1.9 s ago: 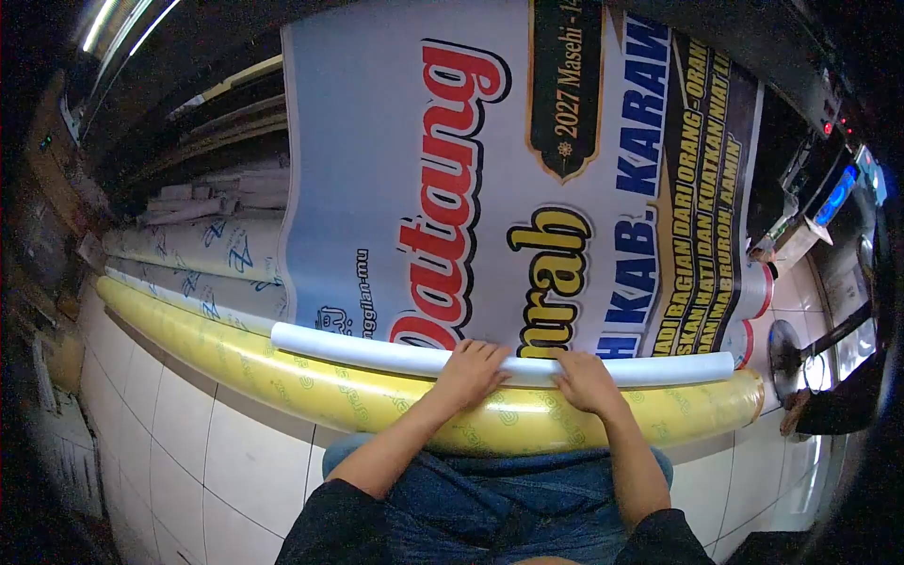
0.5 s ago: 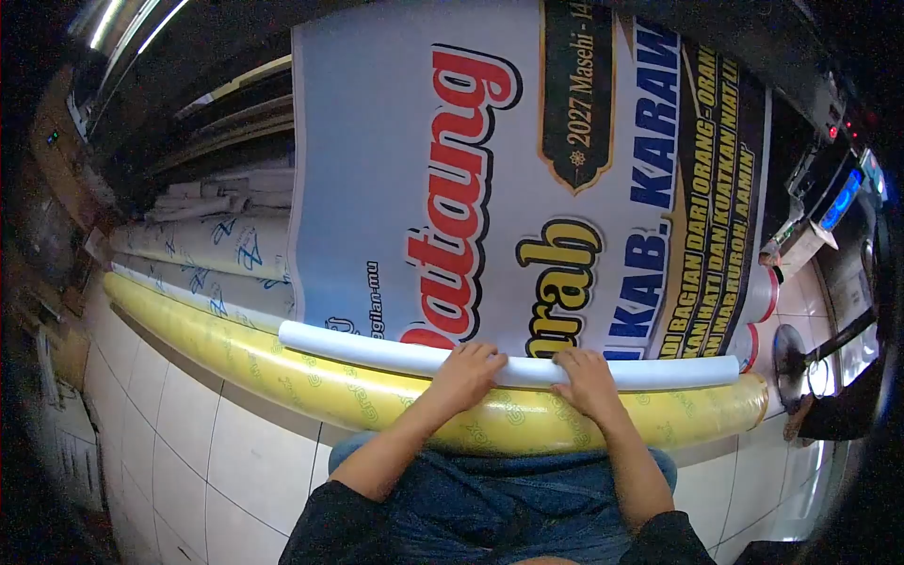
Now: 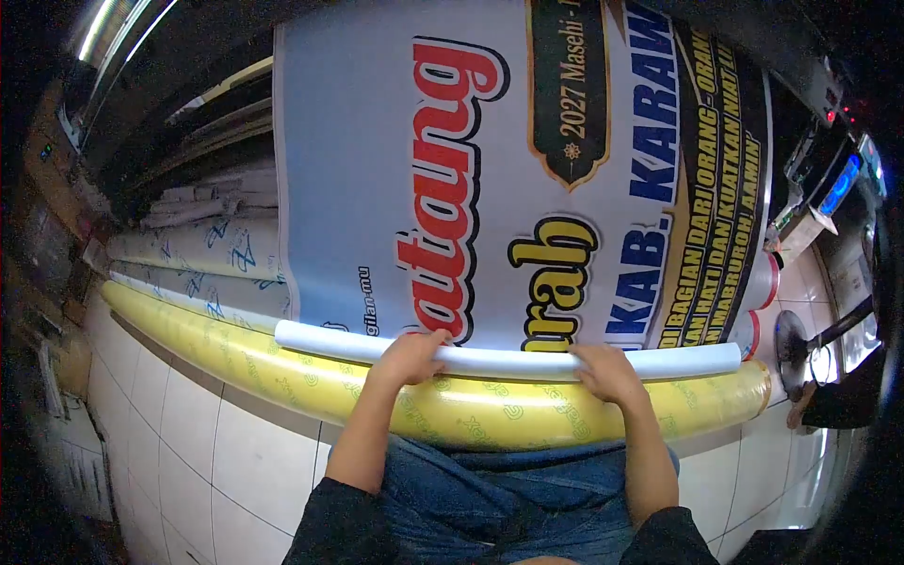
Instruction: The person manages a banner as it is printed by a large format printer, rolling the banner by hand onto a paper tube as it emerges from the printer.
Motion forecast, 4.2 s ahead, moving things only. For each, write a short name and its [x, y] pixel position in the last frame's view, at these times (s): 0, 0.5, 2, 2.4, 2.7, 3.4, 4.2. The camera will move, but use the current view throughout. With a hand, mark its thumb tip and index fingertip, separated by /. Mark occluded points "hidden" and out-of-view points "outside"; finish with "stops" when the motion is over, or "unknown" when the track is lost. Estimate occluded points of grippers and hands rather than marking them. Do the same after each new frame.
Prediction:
left hand: [440, 373]/[443, 345] [459, 371]/[464, 352] [521, 386]/[522, 348] [518, 386]/[516, 347] [514, 379]/[510, 347] [515, 386]/[510, 345] [452, 372]/[448, 342]
right hand: [578, 378]/[573, 352] [568, 379]/[567, 364] [530, 391]/[536, 347] [528, 391]/[538, 348] [536, 381]/[549, 339] [526, 408]/[533, 359] [583, 378]/[579, 346]

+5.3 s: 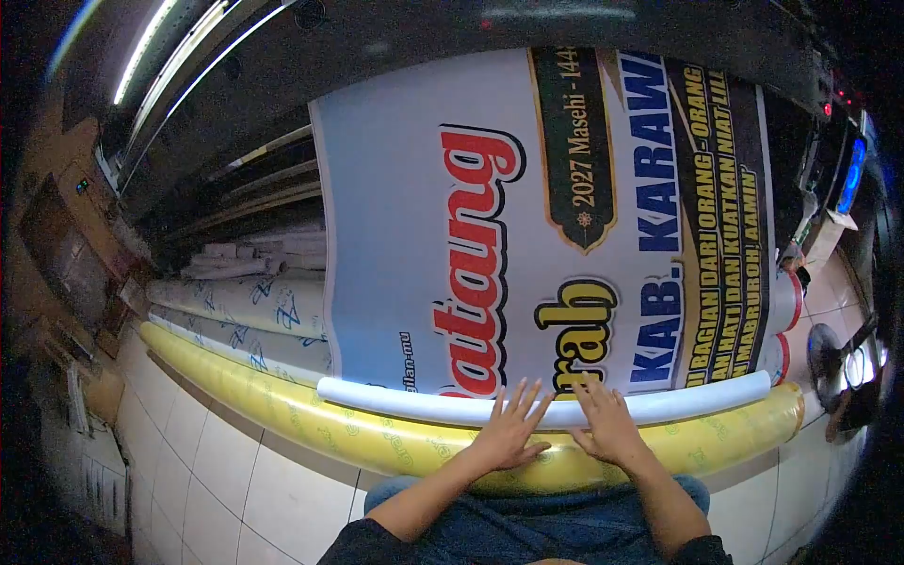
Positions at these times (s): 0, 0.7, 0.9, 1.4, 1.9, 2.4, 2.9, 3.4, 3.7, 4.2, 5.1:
left hand: [546, 443]/[550, 394] [542, 455]/[537, 406] unknown
right hand: [570, 437]/[577, 395] [562, 455]/[565, 408] [558, 451]/[564, 403] [553, 444]/[565, 393] [555, 452]/[561, 408] stops

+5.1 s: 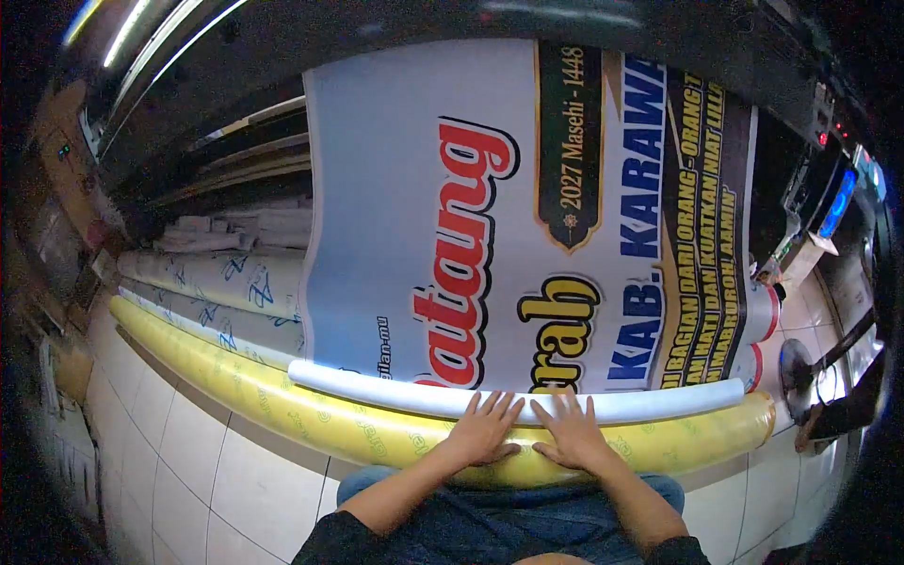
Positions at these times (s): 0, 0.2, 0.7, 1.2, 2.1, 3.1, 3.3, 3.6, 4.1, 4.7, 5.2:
left hand: [517, 448]/[520, 399] [516, 446]/[520, 398] [517, 444]/[520, 399] [517, 443]/[520, 399] [523, 448]/[518, 400] [521, 451]/[519, 400] [520, 450]/[519, 399] [522, 449]/[519, 399] [514, 425]/[519, 393] [516, 410]/[525, 386] [518, 420]/[526, 386]
right hand: [534, 447]/[540, 399] [532, 444]/[538, 397] [530, 446]/[539, 398] [532, 444]/[539, 399] [533, 445]/[541, 393] [537, 439]/[544, 396] [535, 438]/[540, 395] [533, 443]/[539, 395] [537, 431]/[541, 391] [539, 415]/[537, 390] [544, 420]/[534, 388]

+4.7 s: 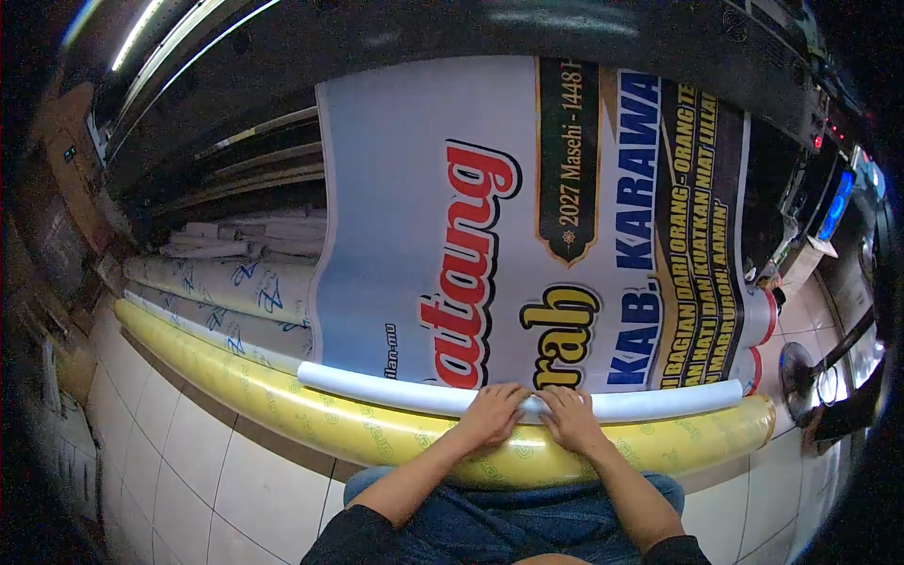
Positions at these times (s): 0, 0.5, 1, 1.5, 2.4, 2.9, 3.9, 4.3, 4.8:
white roll of printed banner: [533, 407] [531, 407] [531, 401] [517, 397] [512, 401] [506, 394] [514, 387] [528, 385] [533, 380]
left hand: [520, 413]/[528, 390] [522, 422]/[529, 390] [525, 410]/[530, 390] [528, 412]/[526, 382] [512, 410]/[520, 381] [509, 406]/[517, 383] [498, 397]/[512, 374] [502, 391]/[505, 373] [501, 386]/[503, 365]
right hand: [542, 418]/[540, 393] [547, 424]/[537, 392] [554, 410]/[542, 387] [550, 413]/[543, 387] [557, 413]/[543, 385] [547, 408]/[541, 379] [556, 392]/[546, 367] [559, 398]/[550, 373] [564, 389]/[548, 365]

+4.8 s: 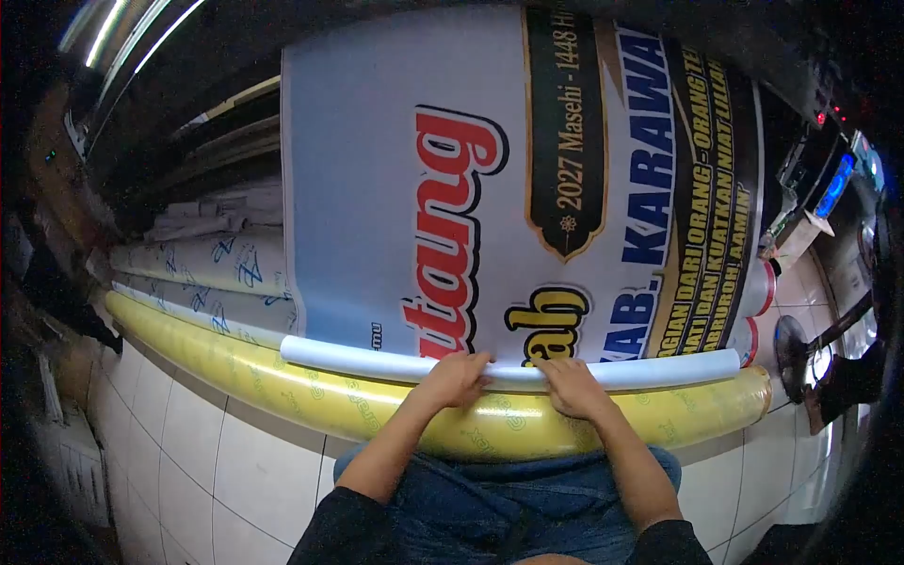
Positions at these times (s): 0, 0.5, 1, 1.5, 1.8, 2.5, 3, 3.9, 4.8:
left hand: [487, 381]/[490, 360] [504, 390]/[510, 363] [529, 396]/[525, 361] [517, 396]/[517, 361] [483, 396]/[493, 361] [453, 392]/[455, 362] stops
right hand: [551, 387]/[537, 361] [546, 393]/[538, 364] [535, 397]/[539, 361] [546, 397]/[545, 364] [567, 399]/[564, 365] [599, 396]/[596, 366] [583, 399]/[585, 367] [567, 399]/[567, 366] [566, 397]/[568, 366]

